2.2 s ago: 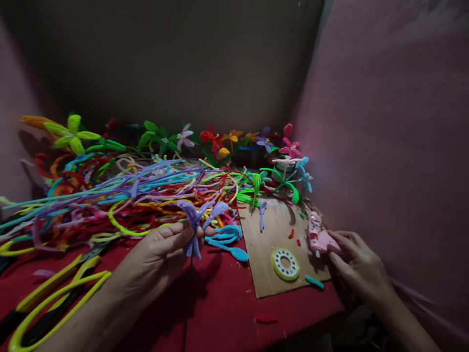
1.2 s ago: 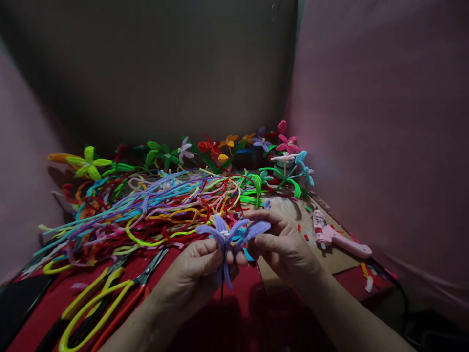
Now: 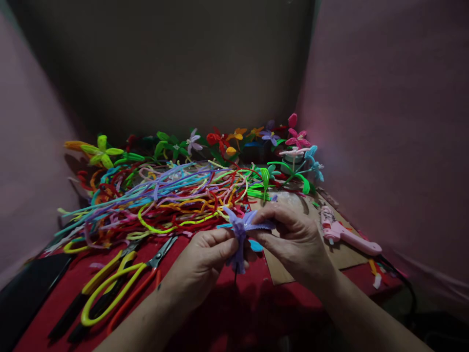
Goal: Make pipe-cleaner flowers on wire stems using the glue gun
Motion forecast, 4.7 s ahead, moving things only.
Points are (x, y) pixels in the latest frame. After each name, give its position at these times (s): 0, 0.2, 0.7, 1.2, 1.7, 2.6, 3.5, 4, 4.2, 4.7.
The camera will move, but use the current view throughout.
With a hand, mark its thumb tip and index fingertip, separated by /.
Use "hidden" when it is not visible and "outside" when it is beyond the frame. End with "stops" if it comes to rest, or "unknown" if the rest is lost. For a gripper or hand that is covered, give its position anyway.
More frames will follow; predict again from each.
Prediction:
purple pipe-cleaner flower on wire stem: (239, 229) (240, 229) (242, 233) (248, 242) (261, 254) (285, 245) (295, 255) (300, 261) (301, 257) (291, 248)
purple pipe-cleaner petal: (259, 226) (261, 227) (262, 230) (267, 236) (282, 244) (302, 251) (317, 260) (318, 250) (323, 255) (308, 243)
left hand: (243, 239)/(253, 244) (245, 245)/(253, 254) (243, 252)/(251, 257) (251, 266)/(259, 250) (262, 277)/(270, 275) (281, 281)/(283, 278) (293, 282)/(305, 289) (306, 296)/(304, 312) (302, 288)/(303, 293) (302, 277)/(293, 283)
right hand: (252, 232)/(253, 230) (253, 233)/(253, 232) (257, 239)/(267, 221) (259, 283)/(252, 259) (266, 291)/(261, 282) (286, 266)/(286, 258) (328, 292)/(311, 274) (318, 259)/(307, 276) (326, 271)/(314, 281) (304, 262)/(296, 281)

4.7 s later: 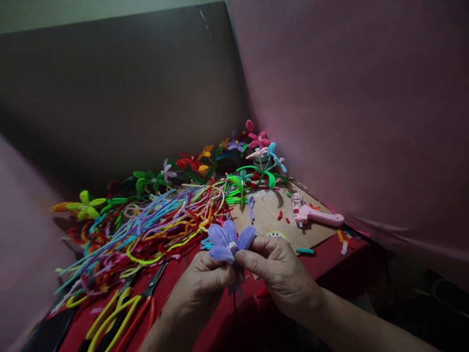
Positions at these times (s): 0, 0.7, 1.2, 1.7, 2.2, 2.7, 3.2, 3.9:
purple pipe-cleaner flower on wire stem: (232, 246) (196, 213) (197, 215) (207, 224) (212, 224) (212, 225) (209, 222) (172, 217)
pink glue gun: (309, 213) (309, 213) (309, 213) (309, 213) (309, 213) (309, 213) (303, 211) (232, 208)
purple pipe-cleaner petal: (246, 238) (208, 201) hidden hidden hidden hidden hidden hidden
purple pipe-cleaner petal: (251, 206) (251, 206) (251, 211) (229, 224) (227, 224) (228, 229) (228, 217) (191, 209)
left hand: (240, 268)/(242, 275) (202, 226)/(204, 231) (202, 224)/(201, 222) (215, 236)/(219, 240) (221, 236)/(221, 236) (221, 238)/(220, 237) (218, 235)/(218, 237) (181, 224)/(182, 228)
right hand: (237, 255)/(234, 272) (245, 204)/(239, 201) (255, 199)/(251, 201) (238, 211)/(234, 214) (239, 223)/(228, 220) (239, 225)/(230, 220) (319, 218)/(311, 210) (233, 226)/(221, 215)

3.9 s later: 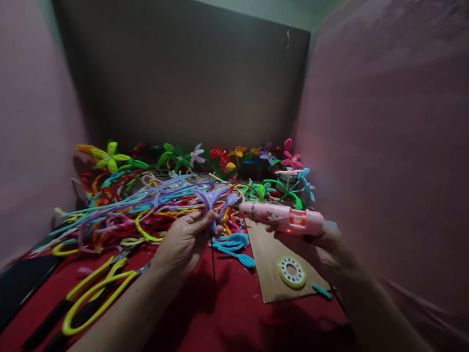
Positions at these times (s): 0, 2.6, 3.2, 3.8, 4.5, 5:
purple pipe-cleaner flower on wire stem: (210, 202) (191, 203) (192, 202) (194, 204) stops
pink glue gun: (287, 218) (234, 210) (285, 227) (292, 230) (309, 243) (309, 243)
purple pipe-cleaner petal: (231, 201) (196, 200) (210, 198) (215, 199) stops
left hand: (217, 212)/(215, 216) (200, 212)/(198, 214) (198, 211)/(197, 211) (203, 215)/(201, 214) stops
right hand: (281, 236)/(269, 220) (244, 225)/(232, 208) (302, 237)/(288, 230) (304, 237)/(295, 229) (288, 200)/(284, 203) (288, 205)/(289, 213)

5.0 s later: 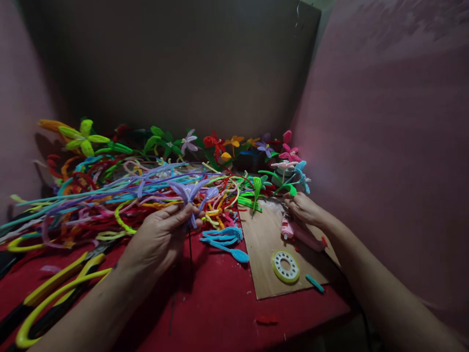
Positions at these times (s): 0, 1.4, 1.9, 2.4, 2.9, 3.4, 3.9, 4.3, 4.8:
purple pipe-cleaner flower on wire stem: (188, 197) (215, 214) (224, 221) (225, 226) (223, 229) (227, 229) (224, 233) (226, 230) (241, 218)
purple pipe-cleaner petal: (210, 195) (251, 221) (245, 232) (243, 233) (241, 234) (242, 235) (239, 239) (243, 240) (249, 237)
left hand: (199, 209)/(195, 208) (222, 229)/(225, 234) (227, 242)/(233, 252) (230, 247)/(238, 248) (231, 252)/(239, 253) (231, 259)/(239, 261) (228, 265)/(231, 267) (231, 261)/(233, 264) (225, 251)/(234, 260)
right hand: (285, 200)/(285, 208) (250, 222)/(250, 219) (242, 235)/(235, 236) (242, 232)/(235, 232) (239, 238)/(237, 233) (228, 244)/(226, 247) (224, 250)/(222, 255) (232, 243)/(223, 260) (246, 236)/(241, 263)

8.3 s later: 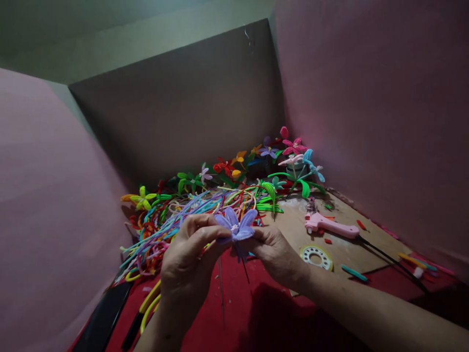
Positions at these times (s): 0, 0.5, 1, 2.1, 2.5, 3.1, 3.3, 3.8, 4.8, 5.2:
purple pipe-cleaner flower on wire stem: (235, 230) (235, 232) (233, 240) (236, 250) (237, 237) (239, 233) (240, 232) (241, 240) (245, 221) (249, 215)
purple pipe-cleaner petal: (244, 234) (245, 234) (244, 242) (250, 255) (250, 248) (255, 242) (256, 239) (258, 243) (259, 220) (261, 216)
left hand: (227, 243)/(230, 237) (220, 247)/(223, 243) (214, 245)/(217, 233) (220, 222)/(218, 222) (238, 259)/(247, 246) (224, 255)/(235, 246) (234, 258)/(238, 252) (239, 268)/(247, 225) (217, 236)/(215, 215) (248, 227)/(254, 223)
right hand: (236, 239)/(230, 250) (240, 239)/(234, 254) (239, 248)/(239, 266) (242, 257)/(238, 269) (242, 246)/(248, 264) (243, 243)/(249, 256) (245, 240)/(252, 254) (243, 249)/(247, 264) (247, 228)/(247, 241) (249, 224)/(248, 216)

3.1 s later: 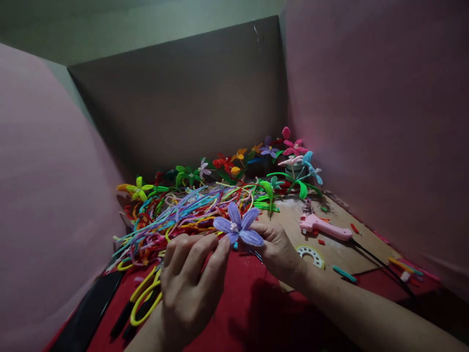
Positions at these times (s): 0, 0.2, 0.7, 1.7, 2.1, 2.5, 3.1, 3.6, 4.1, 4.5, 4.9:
purple pipe-cleaner flower on wire stem: (235, 228) (237, 227) (237, 236) (242, 217) (246, 211) (246, 213) (244, 221) (244, 224) (244, 224) (238, 229) (237, 233)
purple pipe-cleaner petal: (251, 238) (253, 235) (254, 239) (256, 217) (258, 213) (257, 218) (252, 231) (255, 231) (253, 230) (250, 238) (249, 242)
left hand: (220, 249)/(231, 241) (229, 252)/(234, 246) (234, 262)/(245, 221) (213, 230)/(212, 209) (245, 223)/(250, 220) (249, 223)/(249, 227) (247, 229)/(247, 227) (229, 218)/(234, 209) (228, 225)/(232, 223) (219, 216)/(228, 204) (239, 213)/(236, 214)
right hand: (240, 238)/(244, 251) (242, 235)/(247, 249) (239, 245)/(242, 259) (244, 224)/(243, 237) (246, 220)/(246, 212) (247, 224)/(246, 232) (243, 230)/(236, 237) (241, 232)/(239, 238) (242, 230)/(237, 237) (239, 236)/(236, 247) (239, 240)/(237, 252)

